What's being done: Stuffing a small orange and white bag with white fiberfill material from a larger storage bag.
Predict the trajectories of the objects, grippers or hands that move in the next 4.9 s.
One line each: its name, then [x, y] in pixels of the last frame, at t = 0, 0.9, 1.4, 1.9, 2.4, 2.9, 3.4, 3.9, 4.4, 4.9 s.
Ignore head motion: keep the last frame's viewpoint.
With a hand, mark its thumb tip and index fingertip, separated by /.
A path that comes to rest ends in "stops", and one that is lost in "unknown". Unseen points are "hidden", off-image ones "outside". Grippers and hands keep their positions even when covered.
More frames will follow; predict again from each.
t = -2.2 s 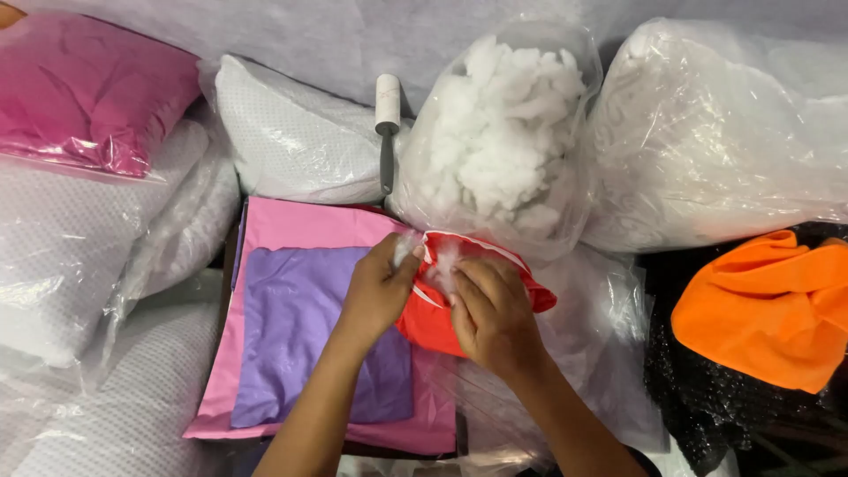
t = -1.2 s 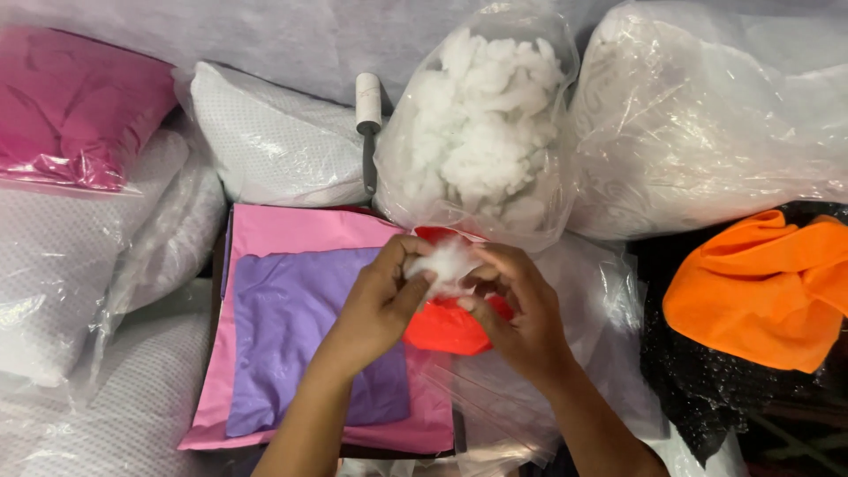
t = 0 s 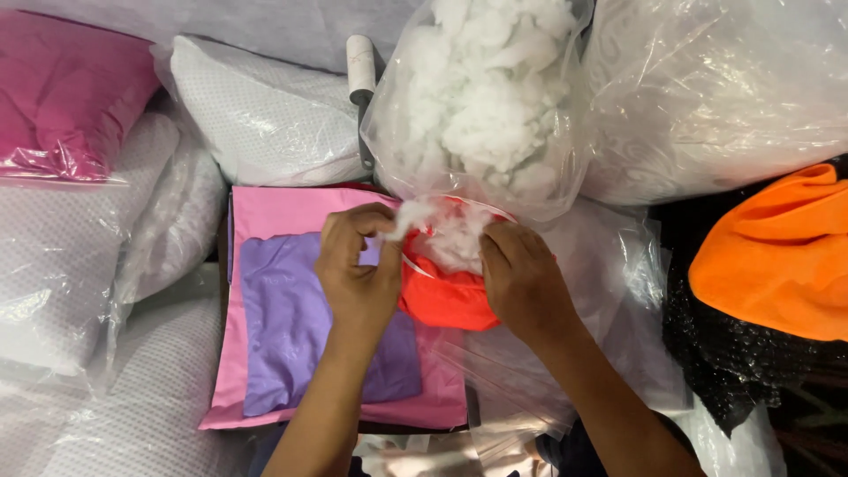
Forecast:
small orange bag with white zipper: [450, 272] [475, 262] [475, 269] [466, 273] [477, 286] [454, 277] [450, 265] [455, 264] [445, 263] [453, 277]
wispy white fiberfill tuft: [431, 228] [472, 238] [471, 250] hidden hidden hidden hidden hidden hidden hidden
left hand: [403, 218]/[393, 228] [501, 317]/[485, 254] [417, 234]/[380, 207] [403, 240]/[403, 245] [401, 245]/[402, 250] [401, 248]/[395, 249] [386, 254]/[386, 263] [417, 258]/[422, 218] [441, 262]/[451, 238] [435, 305]/[413, 229]
right hand: [484, 248]/[482, 239] [546, 242]/[549, 229] [553, 250]/[549, 238] [535, 273]/[530, 232] [527, 270]/[526, 241] [523, 265]/[525, 248] [429, 313]/[427, 274] [472, 289]/[516, 236] [437, 298]/[440, 265] [485, 281]/[498, 245]

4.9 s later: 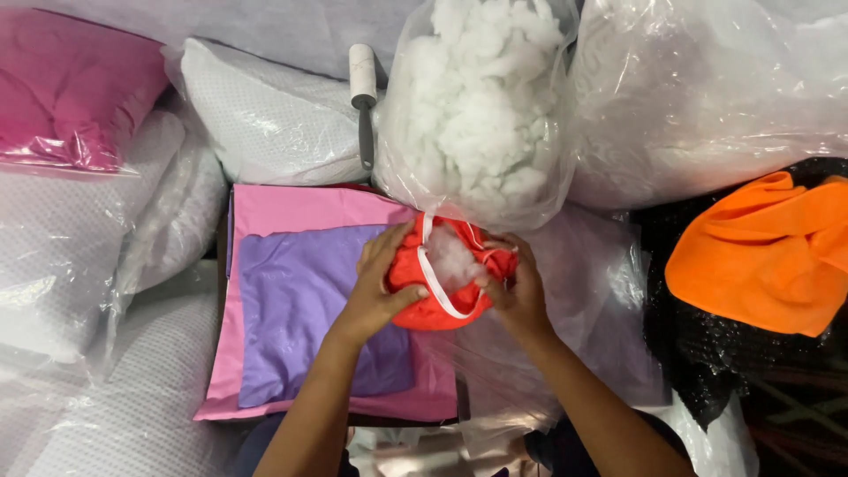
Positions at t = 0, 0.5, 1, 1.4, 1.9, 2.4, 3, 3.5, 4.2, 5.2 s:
small orange bag with white zipper: [447, 272] [444, 285] [450, 278] [444, 282] [447, 281] [446, 280] [444, 281] [449, 280] [461, 284] [432, 265]
left hand: [430, 297]/[410, 225] [406, 279]/[420, 256] [441, 271]/[439, 266] [407, 254]/[408, 234] [464, 295]/[446, 275] [379, 248]/[404, 258] [393, 255]/[419, 238] [456, 275]/[449, 267] [416, 272]/[413, 260] [428, 279]/[420, 242]
right hand: [477, 276]/[489, 243] [464, 308]/[479, 298] [438, 292]/[445, 274] [444, 335]/[460, 243] [433, 304]/[454, 283] [470, 278]/[465, 249] [463, 289]/[461, 277] [452, 303]/[454, 295] [511, 292]/[502, 269] [445, 307]/[451, 292]

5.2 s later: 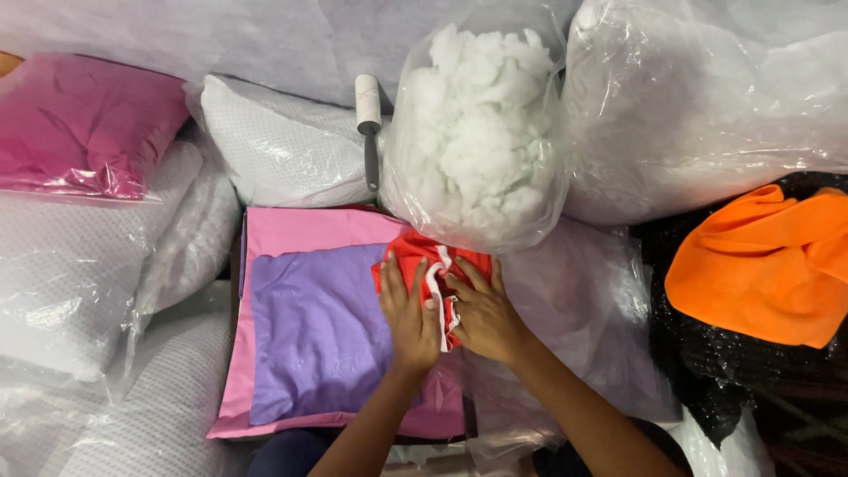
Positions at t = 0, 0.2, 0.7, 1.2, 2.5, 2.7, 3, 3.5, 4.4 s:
small orange bag with white zipper: [435, 281] [433, 278] [446, 283] [451, 288] [451, 292] [450, 295] [450, 291] [461, 284] [437, 297]
tiny white fiberfill ball: hidden hidden hidden hidden [495, 134] [519, 157] [510, 233] [487, 278] hidden
left hand: [431, 295]/[423, 259] [439, 291]/[429, 271] [399, 287]/[403, 287] [405, 283]/[400, 286] [390, 277]/[384, 257] [367, 264]/[368, 250] [409, 263]/[407, 243] [415, 253]/[416, 234] [455, 265]/[457, 241]
right hand: [448, 322]/[454, 307] [445, 314]/[447, 298] [502, 299]/[488, 271] [501, 291]/[503, 277] [497, 130]/[494, 120] [525, 143]/[528, 131] [515, 244]/[520, 226] [515, 220]/[515, 194] [474, 254]/[485, 244]

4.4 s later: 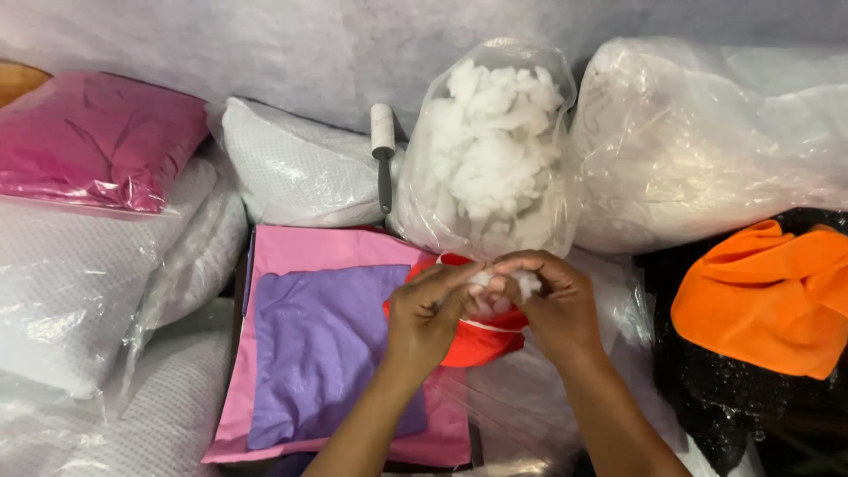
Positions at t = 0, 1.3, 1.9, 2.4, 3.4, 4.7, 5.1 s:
small orange bag with white zipper: [457, 318] [478, 309] [465, 302] [467, 303] [468, 310] stops
small white fiberfill tuft: [504, 282] [486, 295] [508, 288] [484, 288] hidden hidden hidden
white fiberfill clump: hidden hidden hidden hidden hidden [507, 187] [470, 261]
left hand: [475, 287]/[478, 263] [470, 296]/[477, 282] [499, 342]/[507, 308] [499, 343]/[512, 301] [433, 293]/[426, 276] [434, 266]/[421, 235] [478, 287]/[464, 236]
right hand: [491, 277]/[502, 267] [512, 306]/[499, 296] [537, 300]/[541, 287] [545, 304]/[534, 301] [535, 294]/[530, 289] [517, 179]/[518, 176] [492, 290]/[493, 281]

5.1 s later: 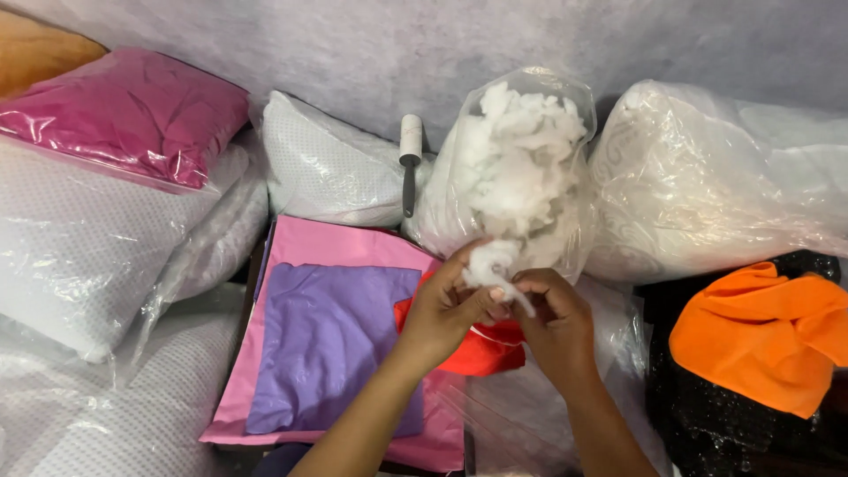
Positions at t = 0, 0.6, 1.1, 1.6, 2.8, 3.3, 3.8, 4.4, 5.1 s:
small orange bag with white zipper: [469, 331] [469, 331] [469, 331] [469, 331] [471, 315] [476, 315] [477, 312] [468, 311] [483, 311]
white fiberfill clump: [494, 266] [493, 263] [453, 250] [493, 306] [472, 300] [476, 298] hidden hidden hidden
left hand: [501, 290]/[491, 242] [445, 266]/[447, 250] [426, 262]/[441, 243] [464, 309]/[483, 302] [460, 308]/[456, 289] [461, 318]/[462, 283] [455, 308]/[455, 266] [447, 298]/[453, 254] [449, 305]/[462, 256]
right hand: [511, 295]/[514, 287] [586, 279]/[592, 277] [664, 284]/[669, 293] [506, 317]/[503, 292] [485, 342]/[483, 297] [494, 328]/[498, 336] [531, 326]/[544, 315] [484, 332]/[480, 323] [471, 319]/[462, 299]

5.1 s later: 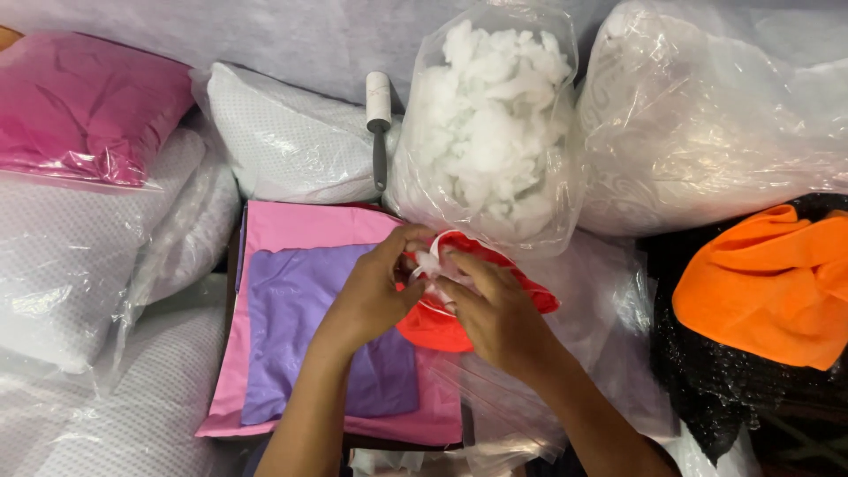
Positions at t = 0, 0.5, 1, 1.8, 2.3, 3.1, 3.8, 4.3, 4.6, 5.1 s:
large white fiberfill clump: hidden hidden hidden hidden [499, 132] [512, 157] [457, 273] [451, 269] [440, 263] [439, 262]
left hand: [424, 288]/[433, 233] [432, 276]/[424, 228] [403, 264]/[397, 243] [427, 258]/[427, 240] [428, 253]/[416, 234] [437, 260]/[411, 195] [426, 272]/[436, 239] [430, 283]/[425, 249] [446, 271]/[423, 239] [430, 282]/[415, 240]
right hand: [448, 302]/[436, 281] [450, 304]/[437, 280] [483, 299]/[481, 297] [473, 297]/[479, 311] [514, 127]/[522, 93] [551, 158]/[557, 153] [494, 273]/[508, 260] [474, 291]/[479, 279] [466, 293]/[464, 282] [481, 309]/[478, 298]

